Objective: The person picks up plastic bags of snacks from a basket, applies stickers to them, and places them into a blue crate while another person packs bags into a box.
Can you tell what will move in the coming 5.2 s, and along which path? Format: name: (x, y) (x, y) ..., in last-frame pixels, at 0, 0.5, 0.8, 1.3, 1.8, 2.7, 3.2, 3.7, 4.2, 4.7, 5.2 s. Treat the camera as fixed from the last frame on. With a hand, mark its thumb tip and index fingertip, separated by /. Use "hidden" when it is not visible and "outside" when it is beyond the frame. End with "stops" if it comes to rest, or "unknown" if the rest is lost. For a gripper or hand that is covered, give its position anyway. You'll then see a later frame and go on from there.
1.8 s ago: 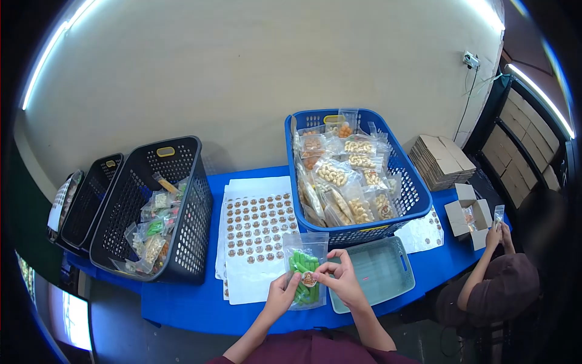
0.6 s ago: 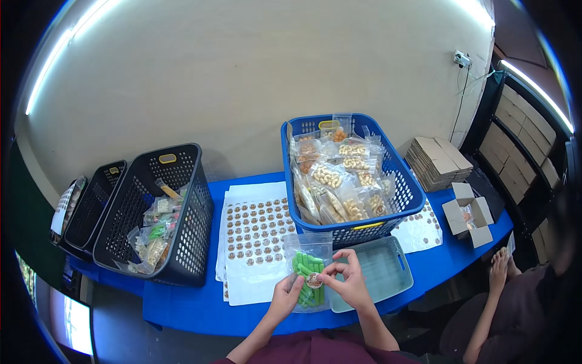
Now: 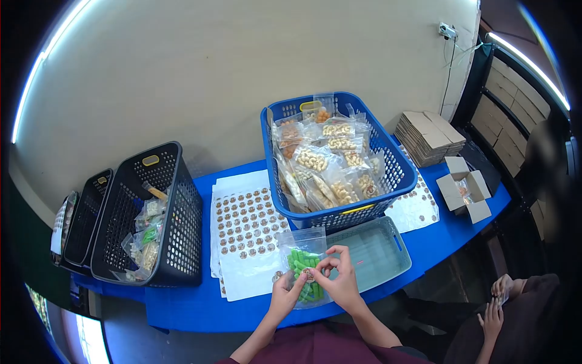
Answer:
clear bag of green stick snacks: (304, 269) (310, 268) (314, 272) (299, 277) (244, 285) (258, 308) (276, 321) (280, 295) (316, 289) (299, 261) (314, 292)
round brown logo sticker: (308, 275) (317, 273) (321, 282) (301, 288) (240, 292) (251, 323) (271, 335) (279, 307) hidden hidden hidden
left hand: (305, 276)/(307, 271) (318, 276)/(319, 271) (325, 286)/(328, 279) (296, 293)/(300, 288) (215, 294)/(227, 293) (225, 336)/(233, 332) (248, 360)/(245, 346) (243, 297)/(259, 299) (333, 276)/(335, 273) (320, 246)/(319, 248) (349, 266)/(354, 268)
right hand: (313, 271)/(328, 255) (328, 272)/(342, 256) (339, 283)/(337, 278) (309, 293)/(304, 283) (382, 353)/(411, 316) (231, 344)/(234, 327) (253, 357)/(254, 342) (276, 329)/(282, 305) (340, 284)/(344, 283) (347, 279)/(356, 278) (358, 290)/(360, 272)

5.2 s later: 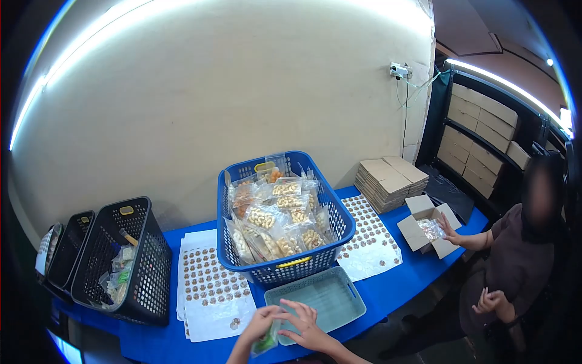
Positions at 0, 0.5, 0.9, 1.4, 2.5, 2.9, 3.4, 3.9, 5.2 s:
clear bag of green stick snacks: (266, 337) (301, 320) (258, 327) (231, 333) (249, 220) stops
clear bag of green stick snacks: (123, 278) (123, 278) (123, 278) (123, 278) (123, 278) (123, 278) (123, 278) (121, 271) (173, 311)
round brown logo sticker: hidden hidden hidden (236, 332) hidden hidden (245, 219) stops
left hand: (280, 312)/(286, 314) (288, 313)/(292, 312) (238, 309)/(238, 312) (189, 305)/(193, 308) (98, 297)/(99, 294) (94, 246)/(94, 243) (137, 293)/(135, 283) (131, 287)/(129, 279) (161, 320)/(158, 303)
right hand: (280, 332)/(281, 317) (304, 314)/(306, 308) (261, 333)/(273, 334) (258, 337)/(255, 329) (221, 301)/(222, 305) (199, 326)/(204, 314) (222, 342)/(232, 334) (211, 337)/(222, 329) (180, 324)/(182, 318)

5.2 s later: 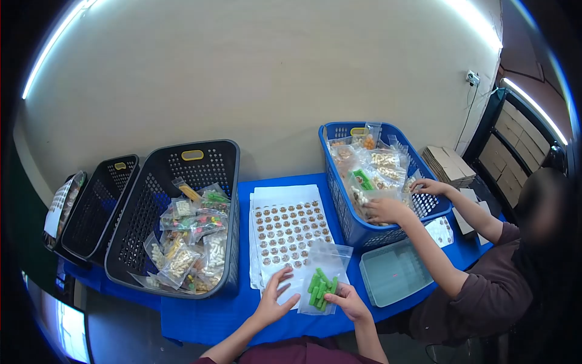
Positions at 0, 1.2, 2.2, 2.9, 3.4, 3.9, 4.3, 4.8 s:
clear bag of green stick snacks: (323, 282) (258, 305) (257, 307) (260, 307) (285, 299) (340, 272) (387, 248) (390, 255)
round brown logo sticker: hidden (287, 266) (287, 266) (296, 279) (309, 288) (339, 276) (383, 256) (385, 257)
left hand: (300, 297)/(292, 277) (259, 311)/(261, 308) (259, 312)/(261, 309) (262, 311)/(264, 308) (280, 300)/(285, 300) (327, 275)/(330, 278) (371, 252)/(371, 259) (376, 259)/(375, 262)
right hand: (326, 297)/(321, 289) (285, 278)/(292, 264) (286, 277)/(291, 263) (296, 281)/(300, 276) (313, 287)/(313, 285) (347, 275)/(348, 267) (389, 255)/(395, 246) (391, 255)/(396, 244)

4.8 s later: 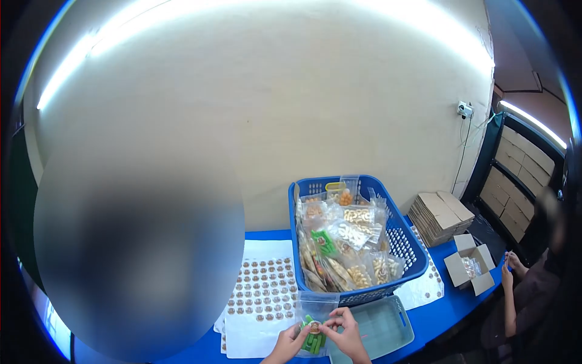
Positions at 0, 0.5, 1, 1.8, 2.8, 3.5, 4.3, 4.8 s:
clear bag of green stick snacks: (315, 328) (260, 317) (213, 321) (220, 331) (300, 342) (309, 346) (299, 343) (295, 337)
round brown logo sticker: (315, 328) (259, 319) (208, 323) (208, 335) (302, 343) (311, 347) (300, 342) (295, 338)
left hand: (307, 328)/(310, 329) (254, 317)/(257, 322) (205, 319)/(214, 325) (210, 325)/(223, 329) (296, 344)/(299, 342) (307, 349)/(308, 345) (293, 343)/(296, 340) (293, 348)/(290, 336)
right hand: (321, 327)/(332, 316) (266, 320)/(275, 316) (215, 324)/(224, 320) (215, 335)/(227, 331) (308, 342)/(319, 335) (324, 345)/(335, 330) (299, 345)/(299, 339) (298, 341)/(296, 331)

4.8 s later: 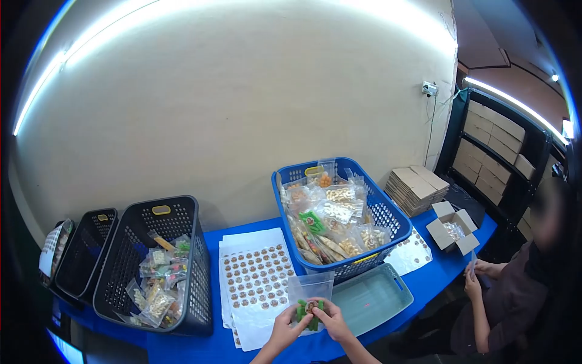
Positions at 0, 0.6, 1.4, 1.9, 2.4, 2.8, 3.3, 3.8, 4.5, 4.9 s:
clear bag of green stick snacks: (309, 307) (269, 314) (250, 307) (250, 282) (259, 291) (261, 302) (312, 298) (356, 300) (326, 303) (299, 321)
round brown logo sticker: (310, 308) (269, 314) (251, 308) (250, 285) (259, 293) (261, 302) (307, 304) (354, 300) hidden hidden
left hand: (310, 317)/(305, 307) (260, 310)/(263, 314) (245, 308)/(248, 310) (244, 283)/(250, 285) (255, 293)/(255, 291) (256, 305)/(258, 303) (309, 295)/(309, 296) (348, 281)/(348, 285) (316, 285)/(315, 289) (296, 301)/(299, 307)
right hand: (314, 310)/(309, 301) (273, 322)/(269, 316) (308, 164)/(324, 174) (315, 234)/(324, 239) (258, 301)/(263, 291) (262, 302)/(261, 303) (313, 296)/(314, 298) (369, 296)/(375, 281) (342, 308)/(347, 309) (330, 315)/(327, 298)

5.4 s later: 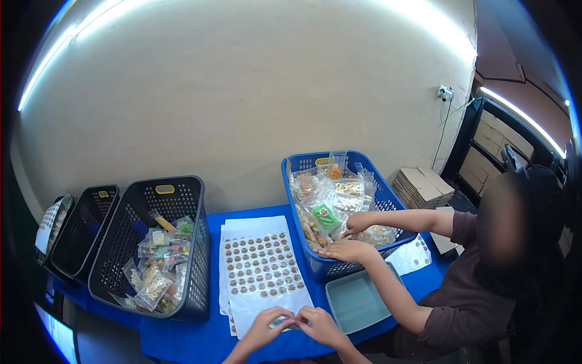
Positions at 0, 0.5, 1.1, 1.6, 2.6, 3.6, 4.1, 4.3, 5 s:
clear bag of green stick snacks: (285, 323) (247, 318) (262, 311) (270, 302) (330, 287) (323, 224) stops
round brown logo sticker: hidden hidden hidden hidden (350, 282) (343, 217) hidden hidden hidden
left hand: (291, 320)/(290, 314) (236, 302)/(234, 303) (261, 339)/(238, 313) (267, 317)/(251, 299) (335, 302)/(337, 310) (335, 249)/(328, 247) (293, 320)/(294, 315) (227, 305)/(228, 299) (123, 248)/(128, 249)
right hand: (294, 323)/(302, 321) (241, 323)/(253, 325) (264, 321)/(264, 325) (277, 317)/(271, 310) (349, 307)/(347, 313) (359, 312)/(359, 313) (327, 319)/(327, 308) (298, 324)/(298, 313) (275, 341)/(287, 325)

